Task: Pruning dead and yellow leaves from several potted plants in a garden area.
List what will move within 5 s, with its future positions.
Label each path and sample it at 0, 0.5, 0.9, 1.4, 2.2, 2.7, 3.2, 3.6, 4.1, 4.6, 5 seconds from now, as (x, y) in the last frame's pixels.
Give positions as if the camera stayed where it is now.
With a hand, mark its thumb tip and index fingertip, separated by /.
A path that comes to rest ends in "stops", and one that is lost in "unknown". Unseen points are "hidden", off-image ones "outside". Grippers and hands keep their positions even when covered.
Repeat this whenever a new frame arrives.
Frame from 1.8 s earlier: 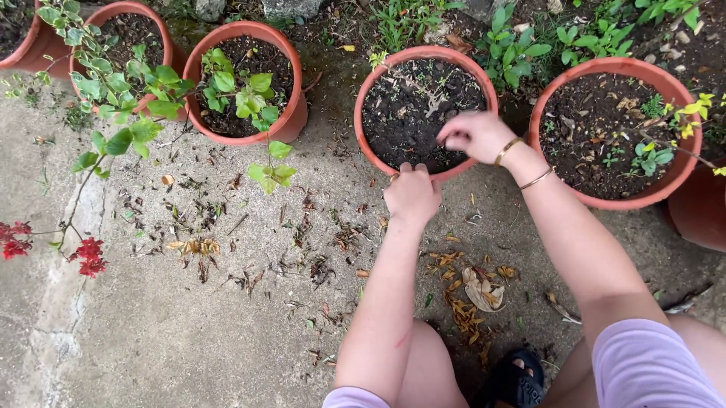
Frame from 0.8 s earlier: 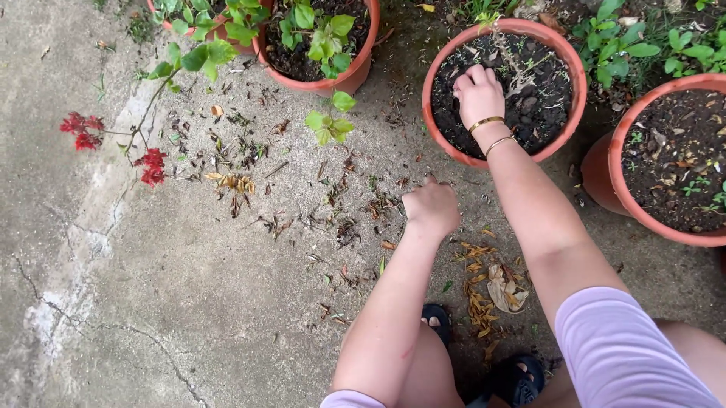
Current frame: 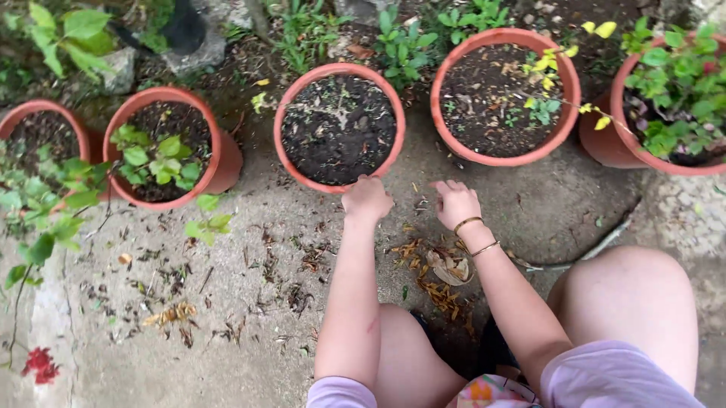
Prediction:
left hand: (387, 195)/(375, 190) (425, 173)/(415, 159) (417, 177)/(408, 163) (427, 176)/(418, 164) (436, 174)/(427, 161) (440, 175)/(431, 163) (451, 165)/(448, 148) (510, 173)/(512, 157) (644, 224)/(651, 213) (691, 242)/(699, 225) outside
right hand: (445, 207)/(428, 191) (451, 114)/(450, 102) (450, 107)/(451, 104) (518, 127)/(525, 119) (520, 116)/(526, 112) (538, 127)/(543, 128) (475, 200)/(480, 195) (555, 215)/(553, 196) (664, 244)/(673, 234) outside outside

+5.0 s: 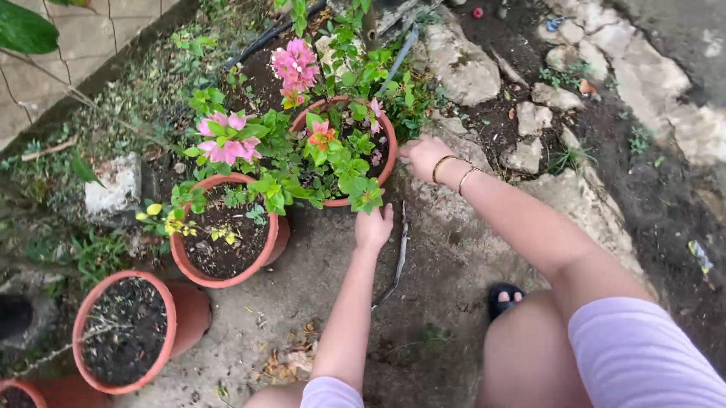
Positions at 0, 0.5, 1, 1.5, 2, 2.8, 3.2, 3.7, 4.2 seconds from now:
left hand: (391, 207)/(381, 193) (378, 190)/(369, 182) (375, 153)/(366, 153) (384, 159)/(375, 161) (346, 237)/(333, 240) (339, 243)/(328, 241) (349, 243)/(337, 238) (351, 244)/(340, 240) (370, 230)/(360, 224)
right hand: (411, 170)/(400, 159) (376, 165)/(375, 150) (388, 120)/(381, 112) (385, 135)/(383, 132) (371, 150)/(372, 149) (353, 184)/(350, 177) (351, 188)/(353, 186) (361, 178)/(358, 175) (413, 179)/(414, 176)

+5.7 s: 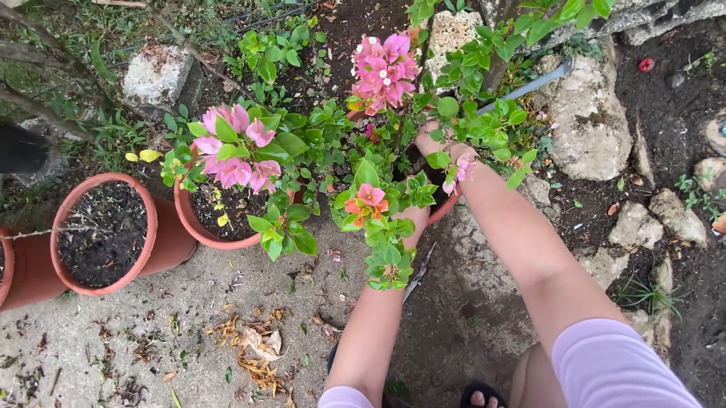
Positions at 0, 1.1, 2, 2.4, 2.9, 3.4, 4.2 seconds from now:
left hand: (427, 187)/(421, 184) (323, 285)/(306, 266) (381, 276)/(376, 267) (383, 274)/(378, 265) (302, 265)/(296, 254) (305, 227)/(303, 216) (336, 188)/(328, 150)
right hand: (429, 150)/(424, 146) (351, 291)/(346, 284) (402, 191)/(387, 177) (406, 199)/(404, 194) (323, 311)/(313, 293) (330, 273)/(323, 269) (361, 237)/(356, 226)

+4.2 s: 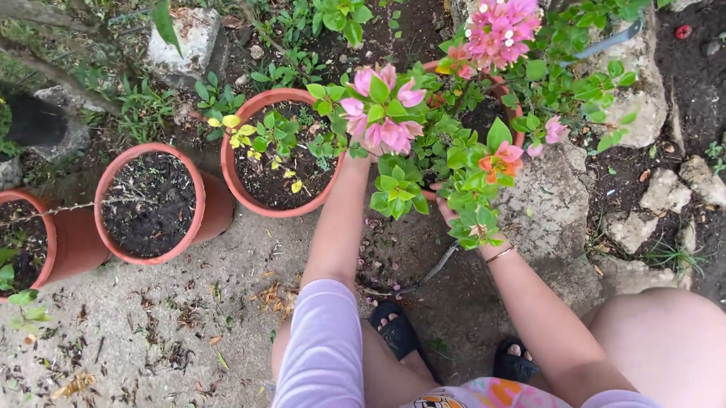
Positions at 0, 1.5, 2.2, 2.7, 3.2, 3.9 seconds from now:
left hand: (417, 149)/(409, 109) (402, 152)/(397, 132) (378, 171)/(373, 168) (370, 244)/(354, 228) (426, 240)/(420, 221) (410, 271)/(409, 260)
right hand: (441, 200)/(436, 188) (446, 181)/(439, 180) (447, 183)/(440, 175) (454, 186)/(454, 173) (483, 164)/(483, 151) (464, 192)/(464, 188)

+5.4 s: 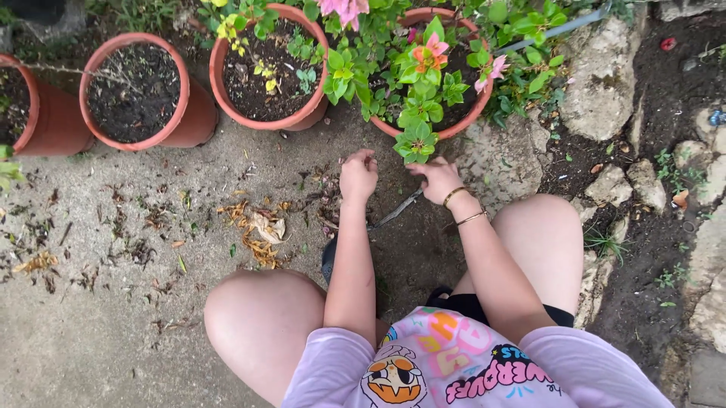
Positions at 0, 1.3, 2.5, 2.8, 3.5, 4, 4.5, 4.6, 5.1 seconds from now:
left hand: (372, 160)/(371, 150) (513, 187)/(527, 145) outside unknown
right hand: (420, 180)/(410, 166) (535, 170)/(585, 149) outside outside outside unknown

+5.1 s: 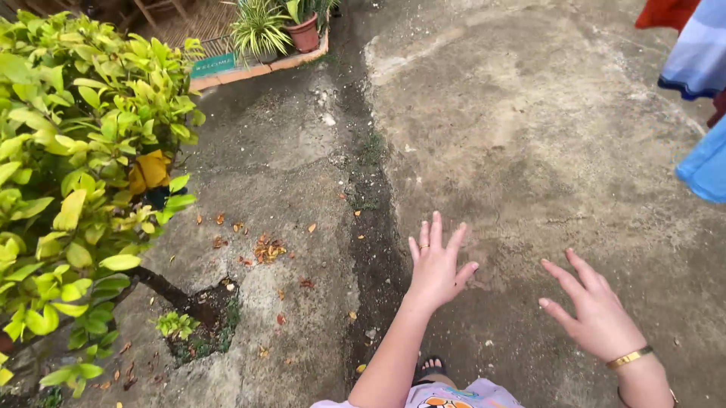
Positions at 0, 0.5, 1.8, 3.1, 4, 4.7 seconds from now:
left hand: (476, 259)/(461, 220) (387, 117)/(403, 131) (396, 19)/(385, 20) outside outside outside
right hand: (547, 297)/(550, 256) (499, 150)/(496, 130) (440, 14)/(437, 8) outside outside outside

